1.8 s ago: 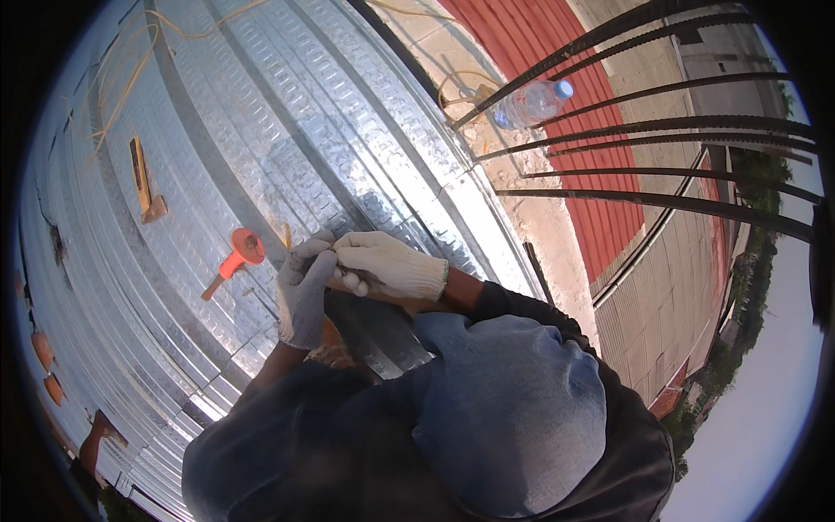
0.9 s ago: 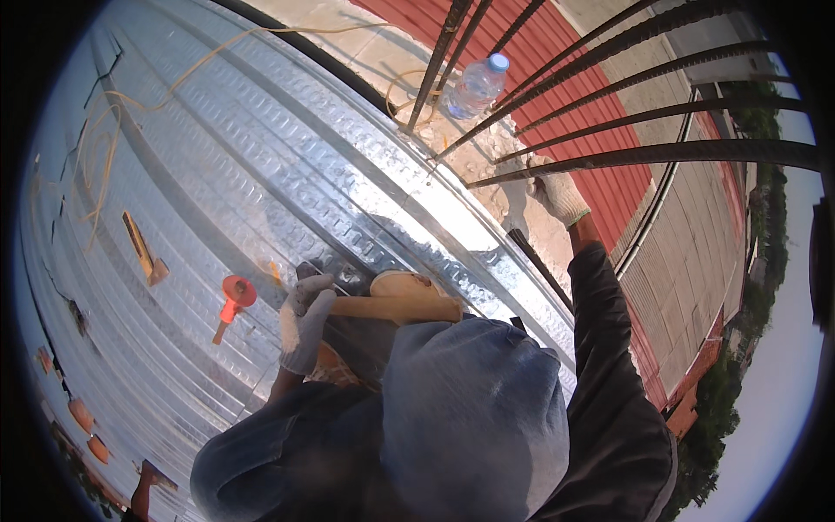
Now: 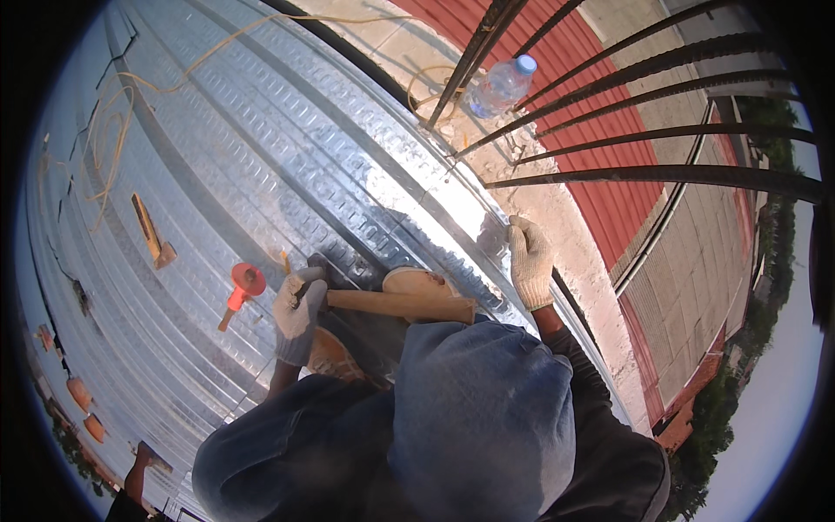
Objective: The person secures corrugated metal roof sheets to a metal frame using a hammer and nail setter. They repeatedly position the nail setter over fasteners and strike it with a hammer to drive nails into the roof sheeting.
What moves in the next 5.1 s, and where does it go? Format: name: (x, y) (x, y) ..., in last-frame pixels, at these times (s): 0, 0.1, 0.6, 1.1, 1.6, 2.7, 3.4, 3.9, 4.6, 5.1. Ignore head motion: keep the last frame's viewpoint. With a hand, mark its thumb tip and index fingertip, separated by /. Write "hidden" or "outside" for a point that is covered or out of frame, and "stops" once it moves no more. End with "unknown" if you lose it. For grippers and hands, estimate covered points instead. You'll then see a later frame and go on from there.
chisel with orange-red hand guard: (237, 298) (237, 298) (237, 298) (237, 298) (237, 298) (237, 298) (251, 274) (255, 294) (354, 138) (386, 133)
wooden-handled axe-head hammer: (386, 303) (386, 303) (386, 303) (386, 303) (386, 303) (386, 303) (374, 299) (368, 293) (510, 94) (487, 126)
left hand: (319, 287)/(319, 276) (326, 289)/(323, 276) (325, 293)/(322, 280) (330, 292)/(324, 279) (303, 308)/(302, 290) (271, 351)/(267, 336) (273, 264)/(244, 232) (265, 301)/(249, 271) (386, 112)/(383, 100) (411, 125)/(399, 111)
right hand: (516, 229)/(515, 220) (469, 236)/(469, 223) (443, 159)/(445, 154) (444, 150)/(446, 141) (547, 173)/(551, 164) (485, 219)/(489, 216) (414, 315)/(416, 284) (421, 319)/(408, 286) (514, 211)/(523, 189) (500, 224)/(512, 208)

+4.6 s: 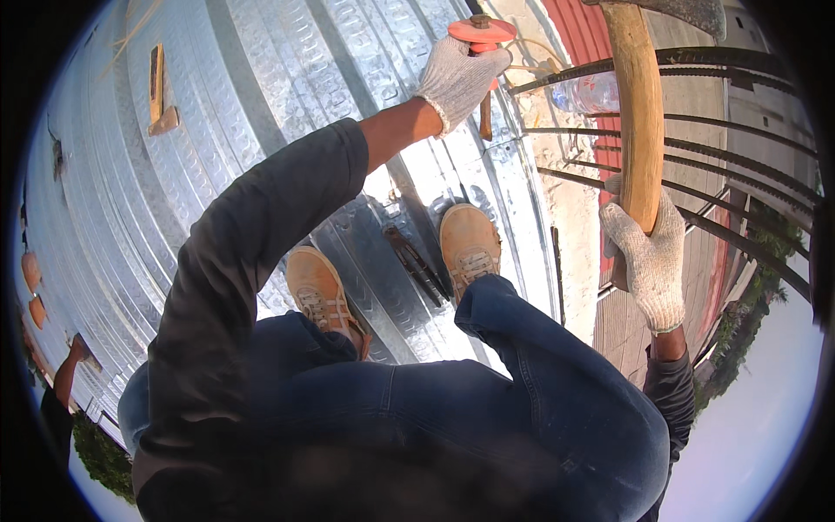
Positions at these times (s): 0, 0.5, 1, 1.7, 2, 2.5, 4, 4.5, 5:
chisel with orange-red hand guard: (483, 65) (491, 78) (494, 72) (498, 82) (500, 82) (499, 80) (514, 93) (494, 80) (497, 82)
wooden-handled axe-head hammer: (638, 111) (591, 116) (566, 73) outside outside outside (551, 5) (596, 34) (572, 29)
left hand: (510, 59)/(506, 47) (508, 82)/(501, 64) (514, 73)/(509, 58) (516, 84)/(507, 70) (519, 81)/(510, 78) (521, 82)/(508, 73) (526, 108)/(518, 102) (507, 71)/(506, 84) (512, 69)/(506, 77)
right hand: (603, 207)/(609, 191) (581, 212)/(587, 202) (576, 150)/(593, 128) (563, 30)/(582, 24) (563, 25)/(583, 25) outside (569, 99)/(568, 45) (601, 87)/(611, 103) (580, 81)/(598, 94)

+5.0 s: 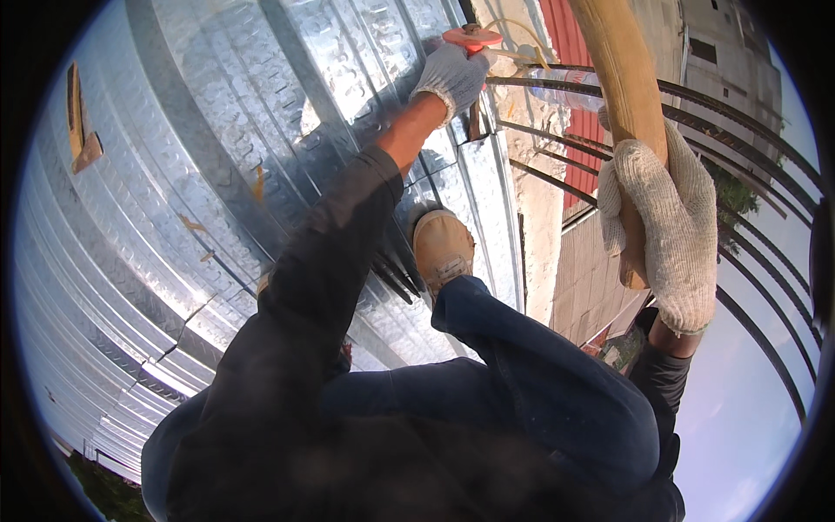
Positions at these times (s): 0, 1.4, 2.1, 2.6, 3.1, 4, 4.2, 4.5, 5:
chisel with orange-red hand guard: (472, 72) (471, 75) (480, 78) (472, 76) (463, 77) (469, 80) (479, 77) (460, 78) (454, 77)
wooden-handled axe-head hammer: (626, 85) (516, 29) outside outside outside (519, 42) (652, 10) (512, 17) (575, 42)
left hand: (487, 54)/(475, 59) (478, 63)/(476, 65) (491, 70)/(490, 65) (482, 73)/(480, 66) (473, 70)/(463, 69) (483, 65)/(473, 73) (495, 69)/(483, 73) (473, 76)/(460, 77) (468, 61)/(461, 60)
right hand: (617, 148)/(610, 130) (565, 51)/outside (604, 34)/outside outside (560, 22)/outside (564, 64)/(553, 11) (632, 34)/(616, 5) (553, 51)/(545, 40) (570, 93)/(584, 53)

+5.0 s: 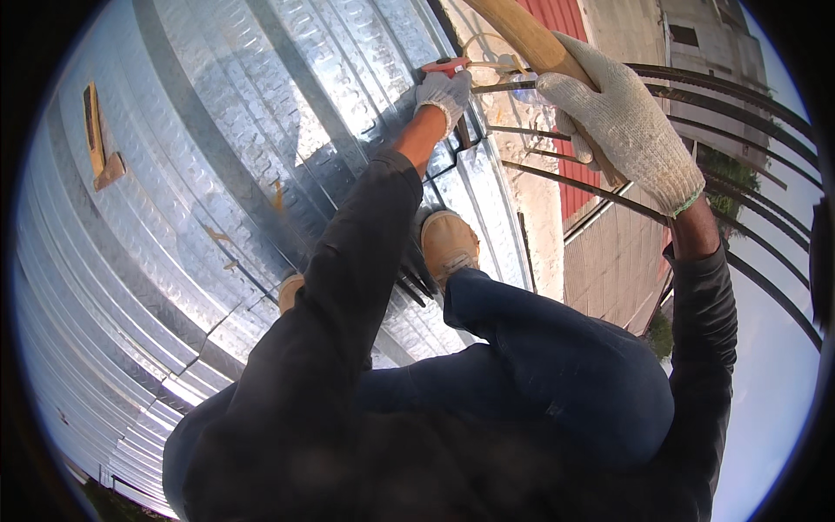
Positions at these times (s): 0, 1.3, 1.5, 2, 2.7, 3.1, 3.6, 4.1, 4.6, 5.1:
chisel with orange-red hand guard: (453, 94) (458, 94) (508, 125) (476, 111) (276, 47) (380, 63) (432, 88) (456, 87) (238, 119) (237, 123)
wooden-handled axe-head hammer: (538, 46) (640, 124) (658, 131) (667, 138) (360, 242) (384, 240) (384, 240) (384, 240) (384, 240) (375, 229)
left hand: (464, 77)/(458, 78) (477, 88)/(470, 85) (522, 123)/(511, 109) (495, 91)/(483, 84) (308, 11)/(292, 12) (413, 63)/(396, 54) (470, 102)/(456, 86) (461, 117)/(455, 95) (257, 120)/(258, 110) (253, 148)/(253, 134)
right hand: (544, 89)/(555, 55) (628, 166)/(640, 145) (637, 178)/(641, 160) (631, 195)/(656, 157) (420, 263)/(416, 239) (492, 196)/(510, 188) (505, 197)/(516, 205) (502, 195)/(508, 197) (494, 193)/(500, 196) (433, 267)/(441, 239)

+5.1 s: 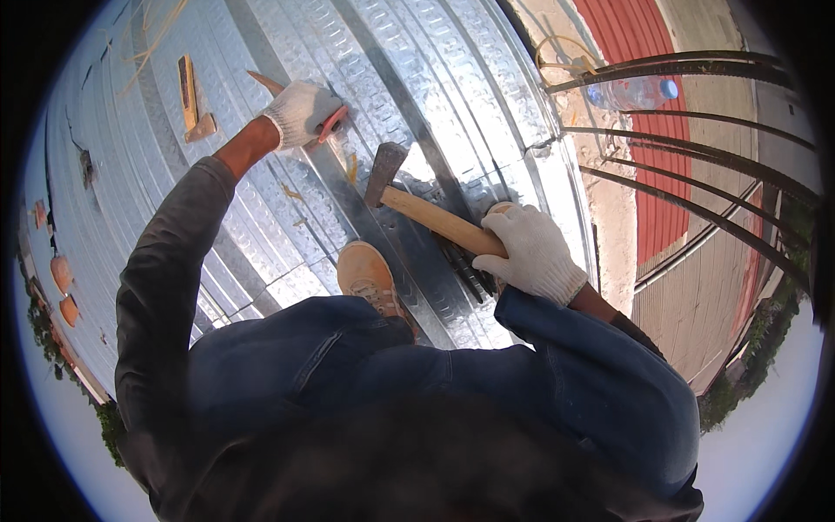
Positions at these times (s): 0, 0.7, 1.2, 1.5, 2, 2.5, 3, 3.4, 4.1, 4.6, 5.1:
chisel with orange-red hand guard: (308, 108) (266, 139) (268, 162) (268, 157) (275, 169) (271, 171) (273, 126) (276, 126) (286, 109) (295, 112) (295, 112)
wooden-handled axe-head hammer: (434, 218) (585, 196) (583, 206) (554, 186) (559, 188) (572, 185) (449, 189) (419, 216) stops
corrugated metal sheet section: (453, 316) (453, 316) (453, 316) (453, 316) (453, 316) (453, 316) (453, 316) (453, 316) (453, 316) (437, 331) (457, 349)
left hand: (323, 131)/(324, 120) (275, 142)/(273, 132) (279, 164)/(277, 154) (277, 159)/(274, 150) (285, 173)/(282, 162) (287, 178)/(283, 163) (286, 134)/(290, 116) (289, 136)/(292, 120) (358, 116)/(357, 97) (608, 202)/(611, 176) (599, 200)/(604, 194)
right hand: (483, 257)/(494, 230) (575, 248)/(588, 227) (564, 237)/(574, 236) (553, 222)/(566, 221) (557, 222)/(569, 226) (560, 220)/(571, 227) (481, 250)/(487, 241) (531, 182)/(546, 176) (569, 199)/(587, 215) (583, 214)/(601, 227) (592, 216)/(613, 214)

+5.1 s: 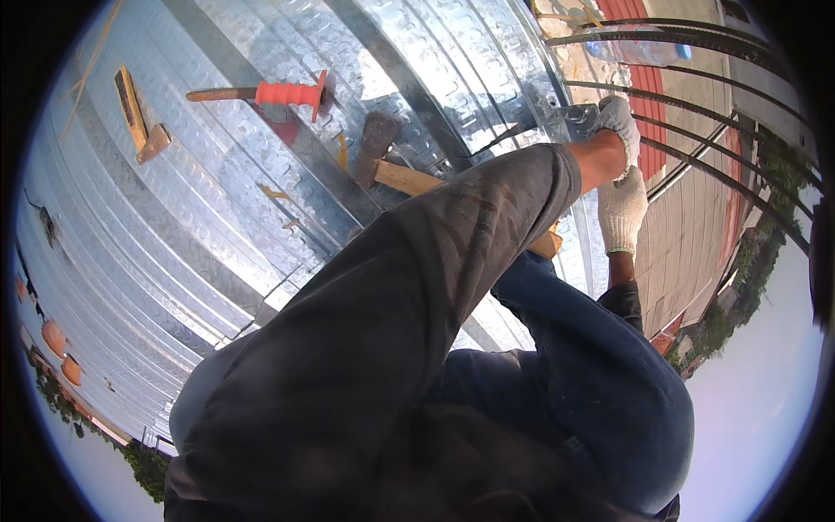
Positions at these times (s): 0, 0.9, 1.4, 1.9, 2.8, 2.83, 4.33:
black metal snips: hidden hidden hidden (478, 271) (709, 300) (711, 306) hidden
corrugated metal sheet section: (489, 326) (511, 351) (567, 301) (551, 239) (564, 294) (565, 291) (524, 197)
left hand: (609, 151)/(612, 143) (619, 156)/(616, 145) (616, 147)/(615, 141) (587, 131)/(588, 126) (616, 140)/(610, 134) (615, 141)/(608, 135) (636, 177)/(629, 160)
right hand: (604, 169)/(624, 165) (474, 306)/(477, 296) (486, 307)/(486, 297) (489, 292)/(480, 275) (713, 323)/(716, 261) (723, 319)/(725, 258) (655, 189)/(648, 165)

